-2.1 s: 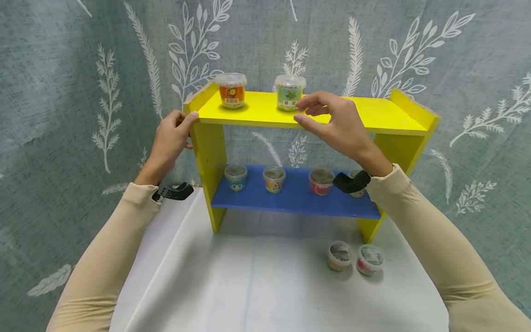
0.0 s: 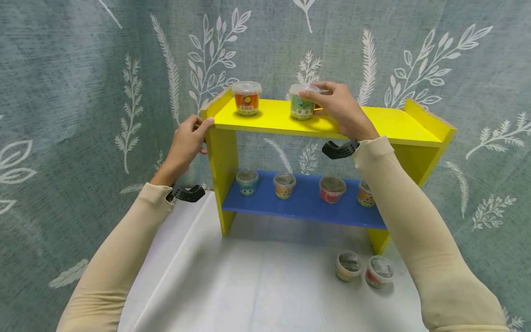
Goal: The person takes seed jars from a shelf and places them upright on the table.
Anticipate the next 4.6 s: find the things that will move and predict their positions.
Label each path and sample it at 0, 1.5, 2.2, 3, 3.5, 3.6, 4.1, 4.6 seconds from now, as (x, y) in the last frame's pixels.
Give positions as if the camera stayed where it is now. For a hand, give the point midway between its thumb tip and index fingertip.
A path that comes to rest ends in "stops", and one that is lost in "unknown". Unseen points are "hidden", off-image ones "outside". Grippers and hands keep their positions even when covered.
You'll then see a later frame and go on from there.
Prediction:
seed jar with green label: (303, 101) (322, 107) (335, 124) (343, 154) (342, 175) (341, 180) (337, 195) (337, 207)
right hand: (299, 89) (321, 96) (333, 113) (343, 145) (342, 165) (340, 169) (336, 188) (336, 200)

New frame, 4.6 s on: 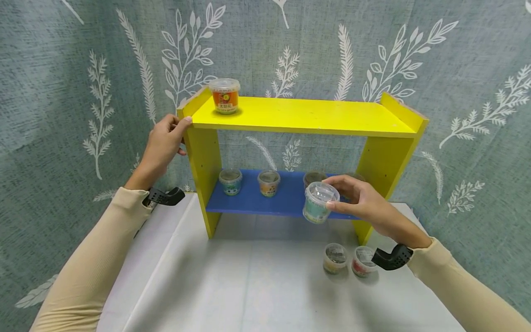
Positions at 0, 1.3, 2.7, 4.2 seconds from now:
seed jar with green label: (319, 202) (311, 234) (305, 254) (307, 259)
right hand: (319, 196) (307, 230) (299, 250) (310, 222)

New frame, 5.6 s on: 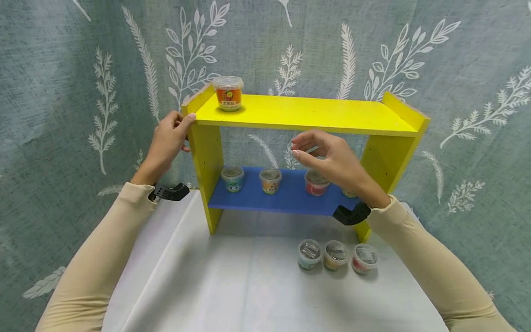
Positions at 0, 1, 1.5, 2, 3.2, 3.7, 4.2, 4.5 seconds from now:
seed jar with red-orange label: (229, 93) (229, 93) (229, 93) (228, 94) (237, 94) (241, 98) (245, 111) (247, 115)
right hand: (286, 151) (244, 99) (230, 82) (224, 81) (230, 82) (235, 88) (239, 101) (242, 104)

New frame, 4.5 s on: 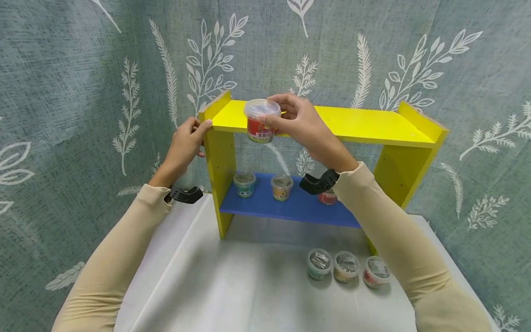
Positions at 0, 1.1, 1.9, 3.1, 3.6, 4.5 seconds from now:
seed jar with red-orange label: (261, 121) (271, 158) (278, 180) (287, 213) (290, 227) (292, 244)
right hand: (257, 111) (268, 150) (274, 173) (282, 209) (284, 222) (285, 239)

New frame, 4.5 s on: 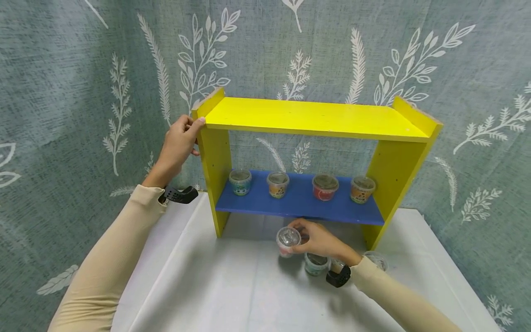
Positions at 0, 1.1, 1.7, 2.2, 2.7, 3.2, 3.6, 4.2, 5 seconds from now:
seed jar with red-orange label: (288, 242) (283, 254) (282, 259) stops
right hand: (282, 237) (275, 250) (274, 254) (275, 255) (282, 244) (300, 224) (319, 206) (340, 185) (347, 180)

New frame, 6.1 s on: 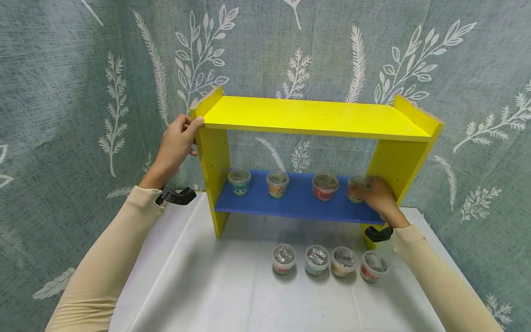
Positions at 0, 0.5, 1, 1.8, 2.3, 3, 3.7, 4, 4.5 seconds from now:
seed jar with pale orange label: (358, 189) (358, 189) (359, 192) (351, 196) (341, 200) (323, 207) (305, 214) (298, 217) (288, 223)
right hand: (352, 187) (351, 185) (351, 188) (343, 189) (333, 193) (313, 201) (295, 208) (288, 212) (277, 218)

